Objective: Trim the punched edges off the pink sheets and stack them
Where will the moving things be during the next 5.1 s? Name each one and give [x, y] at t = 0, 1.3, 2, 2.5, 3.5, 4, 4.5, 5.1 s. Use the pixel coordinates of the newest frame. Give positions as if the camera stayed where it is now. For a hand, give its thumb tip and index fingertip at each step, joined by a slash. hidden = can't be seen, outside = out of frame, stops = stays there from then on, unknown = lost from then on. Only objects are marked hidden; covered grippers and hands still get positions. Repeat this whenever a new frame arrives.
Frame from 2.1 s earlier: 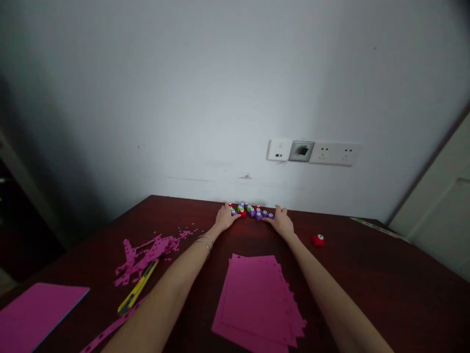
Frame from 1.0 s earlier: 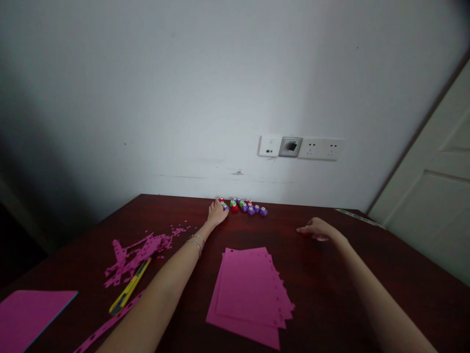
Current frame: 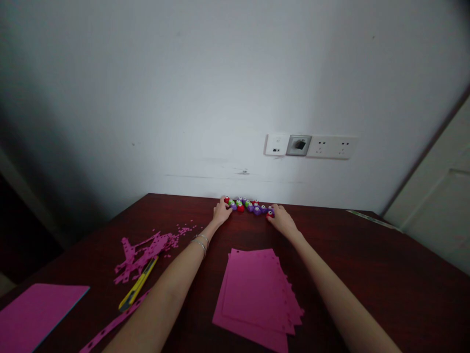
red craft punch: [270, 215] [273, 224] stops
pink sheet with punched edges: [253, 283] [267, 302] outside hidden hidden hidden hidden hidden
stack of trimmed pink sheets: [252, 328] [252, 328] [252, 328] [259, 315] [251, 248] [250, 249] [290, 236] [309, 251]
small pink paper scraps: hidden hidden hidden hidden [278, 290] [278, 290] [278, 290] [266, 277]
left hand: [230, 209]/[227, 198] [230, 260]/[235, 255] [238, 275]/[234, 261] [237, 276]/[232, 264] [236, 218]/[234, 214] [238, 237]/[237, 229] [258, 269]/[267, 254] [300, 344]/[290, 288]
right hand: [268, 215]/[269, 209] [279, 263]/[281, 260] [333, 273]/[334, 276] [313, 260]/[311, 255] [263, 240]/[263, 230] [259, 250]/[260, 238] [296, 247]/[296, 240] [315, 262]/[318, 256]

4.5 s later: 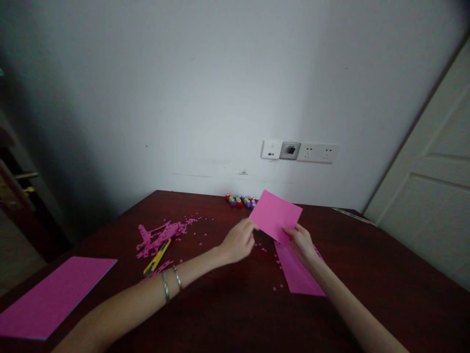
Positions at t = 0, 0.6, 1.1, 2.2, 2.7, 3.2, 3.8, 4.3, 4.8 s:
stack of trimmed pink sheets: [275, 216] [290, 228] [289, 229] [288, 232] [250, 243] [255, 234] [254, 226] stops
small pink paper scraps: [264, 250] [258, 247] [195, 229] [189, 226] [192, 223] stops
left hand: [252, 239]/[259, 230] [279, 287]/[276, 257] [221, 234]/[213, 222] [208, 230]/[211, 222] [221, 224]/[223, 218] [242, 217]/[241, 212] [239, 224]/[242, 217] [239, 221]/[239, 213] [236, 220]/[241, 219]
right hand: [282, 228]/[283, 224] [296, 240]/[299, 236] [295, 240]/[296, 235] [295, 242]/[297, 235] [264, 247]/[264, 243] [266, 242]/[266, 233] [271, 237]/[270, 231] [270, 233]/[269, 228] [269, 230]/[266, 228]

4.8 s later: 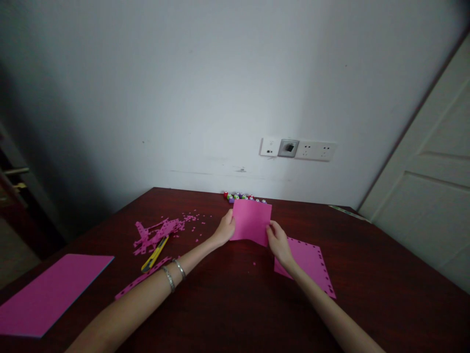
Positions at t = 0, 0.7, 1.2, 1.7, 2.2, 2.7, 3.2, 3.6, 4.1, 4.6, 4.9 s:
pink sheet with punched edges: [304, 264] [304, 264] [303, 265] [303, 267] [316, 261] [266, 304] [263, 310] [262, 308] [262, 308] [262, 302] [261, 309]
stack of trimmed pink sheets: [250, 222] [249, 249] stops
yellow utility knife: [156, 253] [156, 253] [156, 253] [156, 253] [156, 253] [157, 252] [159, 250] [194, 233] [258, 235] [279, 251] [288, 262]
left hand: [234, 217]/[239, 216] [232, 243]/[234, 222] [231, 242]/[233, 229] [231, 244]/[233, 242] [231, 243]/[235, 244] [170, 238]/[171, 235] [156, 255]/[155, 248] [195, 239]/[192, 243] [258, 243]/[264, 242] [261, 335]/[265, 306] [248, 352]/[262, 315]
right hand: [267, 226]/[264, 224] [269, 249]/[265, 239] [305, 241]/[301, 234] [311, 247]/[310, 247] [320, 226]/[320, 230] [270, 262]/[272, 264] [271, 266]/[270, 268] [263, 255]/[260, 259] [256, 231]/[251, 229] [274, 242]/[273, 250] [282, 255]/[275, 251]

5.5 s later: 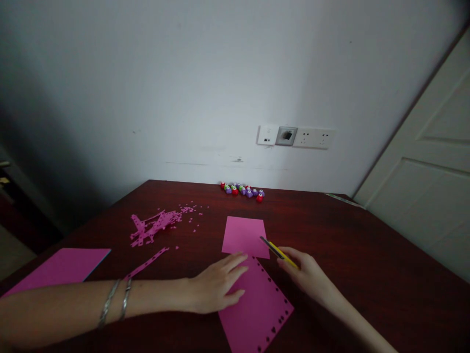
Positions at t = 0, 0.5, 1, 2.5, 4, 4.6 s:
yellow utility knife: [281, 254] [278, 269] [279, 272] [276, 274] [275, 279] [277, 289]
left hand: [242, 297]/[249, 272] [243, 308]/[257, 273] [249, 304]/[258, 275] [252, 310]/[265, 272] [250, 306]/[266, 268] [250, 305]/[266, 270]
right hand: [278, 260]/[271, 252] [281, 276]/[269, 269] [281, 276]/[272, 273] [281, 283]/[272, 281] [286, 302]/[274, 282] [291, 315]/[276, 290]

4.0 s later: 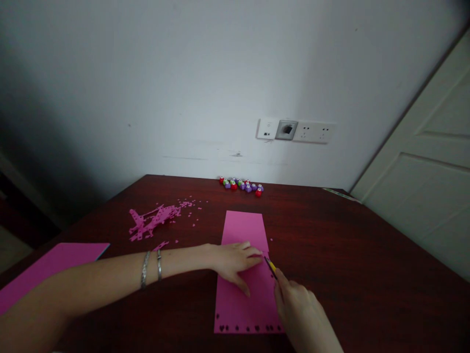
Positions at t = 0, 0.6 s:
yellow utility knife: [274, 270] [277, 279]
right hand: [285, 291]/[273, 272] [290, 303]/[276, 281]

